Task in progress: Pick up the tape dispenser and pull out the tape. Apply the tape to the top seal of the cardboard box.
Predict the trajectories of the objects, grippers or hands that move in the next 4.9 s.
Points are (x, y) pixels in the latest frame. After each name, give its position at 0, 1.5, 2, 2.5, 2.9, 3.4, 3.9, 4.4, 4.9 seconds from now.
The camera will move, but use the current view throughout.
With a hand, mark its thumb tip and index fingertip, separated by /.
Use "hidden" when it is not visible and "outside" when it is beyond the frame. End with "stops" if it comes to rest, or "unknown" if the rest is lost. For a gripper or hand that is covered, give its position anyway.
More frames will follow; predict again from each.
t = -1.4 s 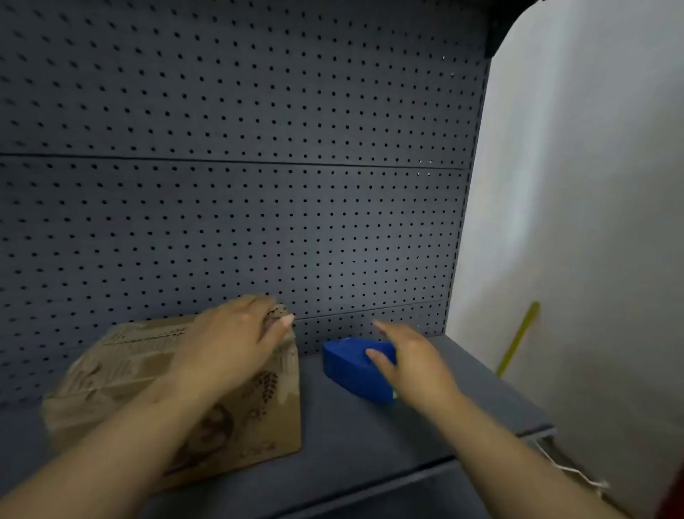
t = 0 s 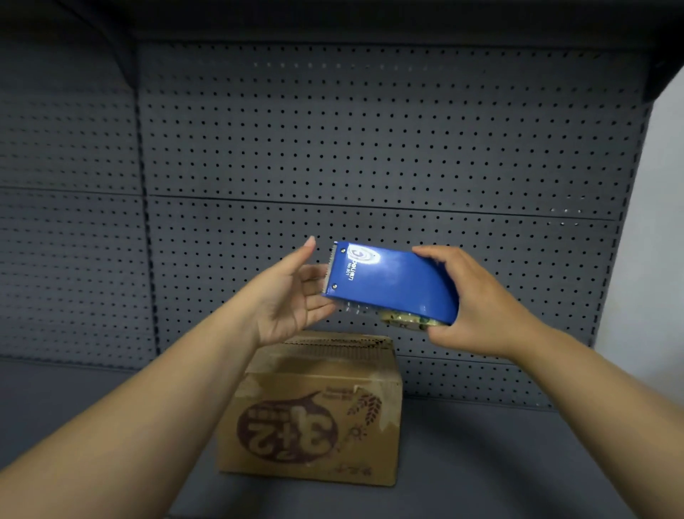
blue tape dispenser: (393, 284) (339, 313) (345, 319) (349, 325) (367, 324) (440, 345) (439, 347) (471, 355) (458, 366)
left hand: (319, 241)/(338, 270) (236, 347)/(239, 347) (233, 355)/(228, 369) (291, 334)/(293, 320) (292, 336)/(293, 323) (292, 337)/(291, 322) (373, 338)/(370, 326) (370, 349)/(366, 334) (370, 349)/(367, 334)
right hand: (424, 322)/(408, 249) (371, 339)/(334, 285) (373, 335)/(337, 288) (378, 336)/(328, 296) (402, 338)/(352, 292) (473, 362)/(424, 313) (472, 365)/(426, 316) (502, 380)/(459, 320) (487, 379)/(430, 342)

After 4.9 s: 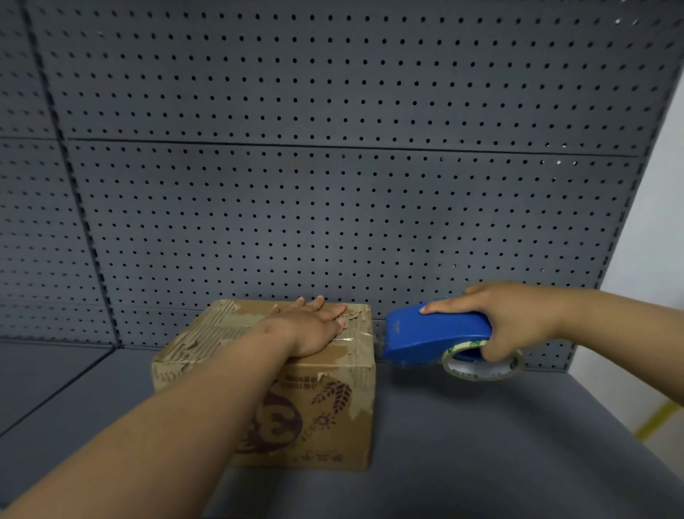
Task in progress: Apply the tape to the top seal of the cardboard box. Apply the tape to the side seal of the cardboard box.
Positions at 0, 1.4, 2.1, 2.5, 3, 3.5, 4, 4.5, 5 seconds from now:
blue tape dispenser: (442, 337) (462, 269) (244, 189) (143, 199) (29, 250) outside (51, 332) (81, 337) (65, 358)
left hand: (343, 318)/(343, 299) (382, 339)/(376, 352) (247, 197)/(246, 207) (194, 200)/(186, 203) (152, 239)/(136, 232) (146, 243)/(143, 253) (226, 279)/(231, 286) (232, 283)/(237, 282) (189, 302)/(241, 302)
right hand: (476, 351)/(411, 309) (477, 294)/(459, 233) (252, 227)/(251, 145) (137, 243)/(156, 158) (11, 309)/(50, 199) outside (13, 357)/(103, 271) (46, 356)/(128, 285) (19, 400)/(110, 307)

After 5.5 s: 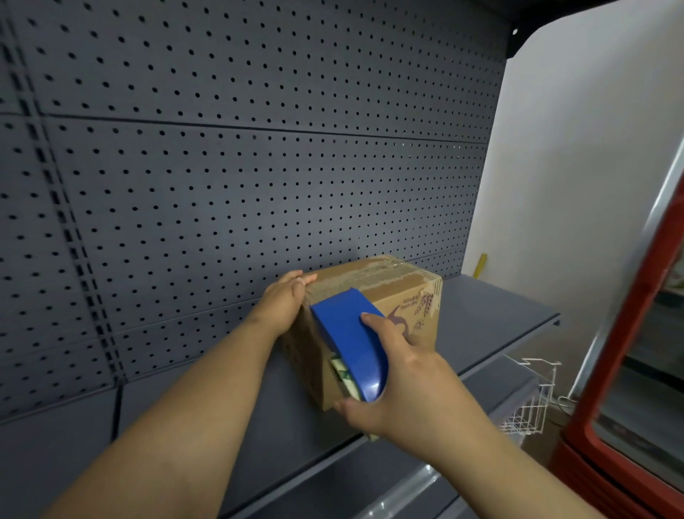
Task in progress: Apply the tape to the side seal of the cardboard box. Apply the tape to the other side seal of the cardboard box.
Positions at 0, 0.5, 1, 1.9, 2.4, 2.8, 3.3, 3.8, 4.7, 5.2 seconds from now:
blue tape dispenser: (351, 345) (402, 409) (377, 392) (380, 381) (399, 405) (448, 306) (464, 249) (433, 216) (492, 227) (481, 255)
left hand: (296, 280)/(314, 275) (308, 275)/(295, 273) (353, 295)/(334, 279) (349, 297)/(330, 284) (345, 291)/(332, 283) (360, 322)/(339, 290) (388, 209)/(400, 259) (389, 202)/(398, 198) (391, 188)/(391, 192) (383, 249)/(380, 253)
right hand: (333, 401)/(356, 300) (391, 470)/(397, 346) (367, 423)/(367, 351) (376, 408)/(374, 367) (394, 422)/(387, 379) (443, 331)/(450, 264) (459, 289)/(483, 213) (427, 252)/(444, 189) (491, 250)/(495, 202) (477, 263)/(478, 231)

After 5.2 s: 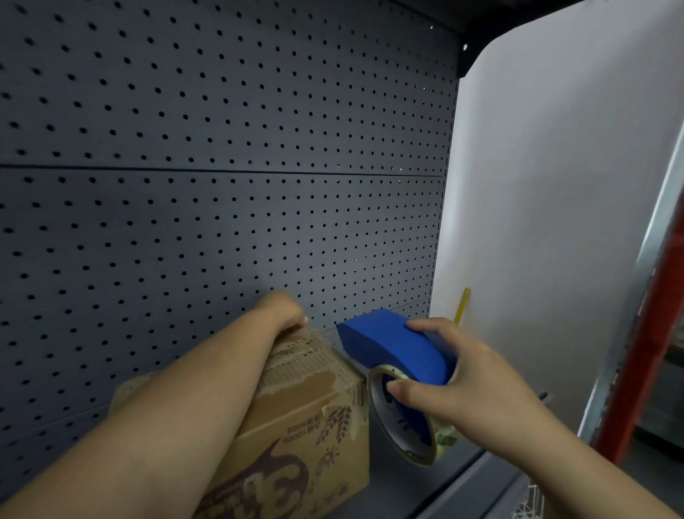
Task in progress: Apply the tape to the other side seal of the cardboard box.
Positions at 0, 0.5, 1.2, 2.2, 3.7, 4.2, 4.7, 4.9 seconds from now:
blue tape dispenser: (398, 364) (398, 368) (425, 411) outside outside (523, 502) (531, 509) (495, 391)
left hand: (302, 319)/(294, 327) (314, 308)/(301, 315) (329, 336)/(321, 350) (369, 364)/(364, 369) (364, 363)/(350, 377) (360, 363)/(348, 375) (362, 363)/(351, 375) (367, 362)/(355, 369)
right hand: (387, 384)/(399, 318) (387, 386)/(400, 324) (402, 435)/(410, 349) outside/(436, 407) (471, 475)/(436, 420) (451, 465)/(422, 410) (452, 476)/(426, 430) (438, 371)/(424, 329)

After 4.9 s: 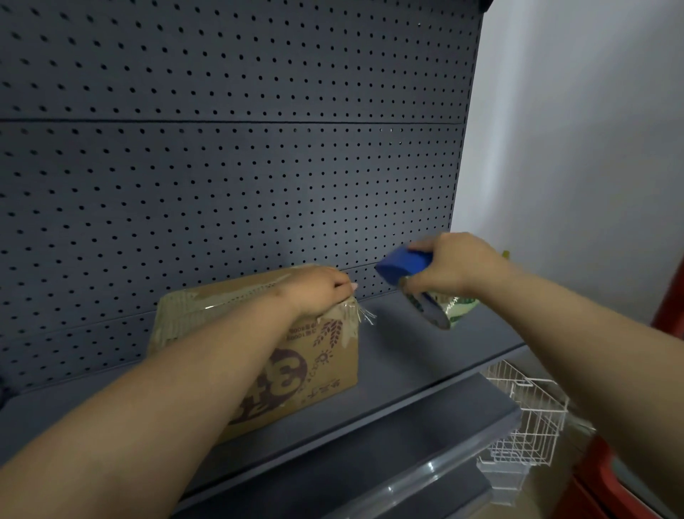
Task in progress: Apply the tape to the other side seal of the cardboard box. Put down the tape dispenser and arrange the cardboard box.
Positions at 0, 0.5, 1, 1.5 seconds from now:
blue tape dispenser: (417, 278) (394, 285) (390, 306) (390, 306)
left hand: (356, 284)/(350, 292) (361, 282)/(355, 303) (272, 236)/(284, 244) (123, 312)/(170, 303)
right hand: (406, 286)/(404, 256) (400, 308)/(397, 275) (379, 239)/(377, 254) (365, 269)/(337, 271)

